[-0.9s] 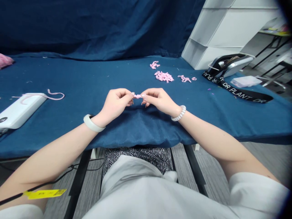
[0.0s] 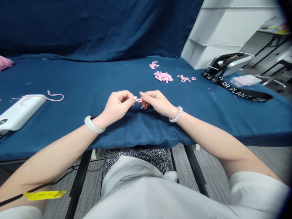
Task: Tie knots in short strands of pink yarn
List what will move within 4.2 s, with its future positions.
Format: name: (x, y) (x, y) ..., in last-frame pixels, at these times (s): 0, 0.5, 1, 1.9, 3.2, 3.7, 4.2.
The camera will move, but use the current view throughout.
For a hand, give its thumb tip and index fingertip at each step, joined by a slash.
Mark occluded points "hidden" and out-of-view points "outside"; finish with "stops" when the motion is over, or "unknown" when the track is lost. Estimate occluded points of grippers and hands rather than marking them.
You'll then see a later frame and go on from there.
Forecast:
short pink yarn strand: (138, 100) (137, 101) (137, 96) (138, 100) (138, 96) (155, 66) (158, 64)
left hand: (137, 98)/(134, 105) (137, 97)/(132, 105) (134, 92)/(136, 98) (138, 96)/(133, 101) (136, 95)/(134, 101) (141, 101)/(139, 108) (139, 101)/(139, 107)
right hand: (138, 93)/(142, 105) (134, 104)/(140, 107) (137, 101)/(141, 104) (138, 96)/(141, 108) (137, 97)/(140, 101) (157, 66)/(159, 71) (162, 59)/(177, 46)

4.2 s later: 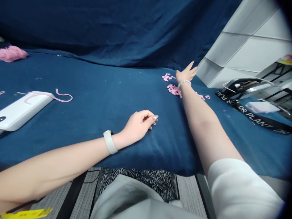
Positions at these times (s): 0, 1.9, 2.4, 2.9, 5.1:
short pink yarn strand: (2, 92) (2, 92) outside outside (141, 118)
right hand: (177, 73)/(195, 62) (143, 128)/(139, 117) (143, 128)/(140, 117) (143, 128)/(139, 117) (149, 115)/(148, 120)

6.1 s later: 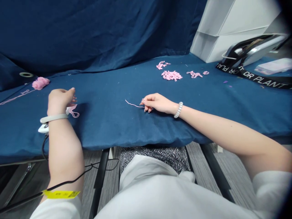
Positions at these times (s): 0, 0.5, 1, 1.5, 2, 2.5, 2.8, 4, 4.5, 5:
short pink yarn strand: (137, 106) (138, 106) (157, 99) (151, 88) (142, 89) (149, 97) (150, 98) (124, 133) (128, 113) (134, 83)
right hand: (141, 103)/(142, 107) (143, 96)/(142, 101) (157, 78)/(154, 83) (170, 66)/(167, 68) (161, 75)/(157, 80) (164, 73)/(161, 81) (165, 74)/(162, 76) (126, 134)/(126, 134) unknown

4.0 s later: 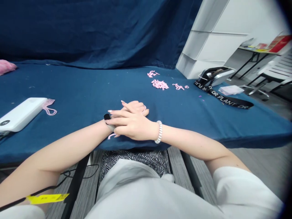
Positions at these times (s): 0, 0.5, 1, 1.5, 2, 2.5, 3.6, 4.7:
short pink yarn strand: (112, 135) (119, 115) (130, 86) (144, 96) (143, 96) (138, 103) (136, 101) (139, 103)

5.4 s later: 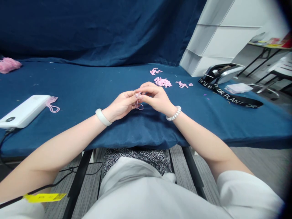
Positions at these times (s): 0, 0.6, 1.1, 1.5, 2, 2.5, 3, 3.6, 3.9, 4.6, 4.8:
short pink yarn strand: (139, 103) (140, 105) (141, 103) (139, 102) (133, 95) (132, 94) (137, 99) (143, 97) (139, 100) (136, 105) (137, 105)
left hand: (142, 95)/(142, 97) (144, 98)/(142, 102) (145, 97)/(141, 100) (142, 95)/(140, 98) (134, 86)/(130, 89) (125, 80)/(122, 82) (132, 85)/(128, 88) (137, 89)/(135, 92) (136, 90)/(134, 93) (141, 94)/(139, 99) (142, 96)/(138, 101)
right hand: (137, 97)/(135, 94) (138, 92)/(142, 98) (146, 84)/(141, 88) (140, 90)/(139, 91) (132, 102)/(135, 107) (138, 97)/(139, 101) (143, 94)/(146, 98) (148, 88)/(151, 93) (144, 92)/(148, 96) (140, 95)/(143, 97) (140, 95)/(143, 97)

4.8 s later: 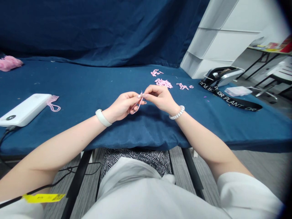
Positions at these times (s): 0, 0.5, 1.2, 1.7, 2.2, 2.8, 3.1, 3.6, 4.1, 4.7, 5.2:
short pink yarn strand: (139, 105) (139, 106) (138, 103) (139, 102) (139, 100) (139, 103) (139, 102) (140, 105) (143, 105) (142, 100) (145, 94)
left hand: (144, 97)/(140, 101) (145, 100)/(139, 103) (147, 99)/(140, 103) (146, 98)/(140, 102) (145, 95)/(139, 100) (145, 98)/(141, 101) (145, 97)/(140, 102) (147, 103)/(141, 105) (147, 105)/(146, 107) (145, 101)/(141, 104) (144, 100)/(144, 99)
right hand: (142, 96)/(144, 98) (141, 97)/(144, 98) (145, 95)/(142, 97) (142, 95)/(144, 98) (142, 94)/(142, 96) (141, 91)/(143, 96) (142, 93)/(139, 95) (143, 100)/(141, 100) (144, 93)/(144, 98) (145, 91)/(146, 95) (150, 84)/(150, 89)

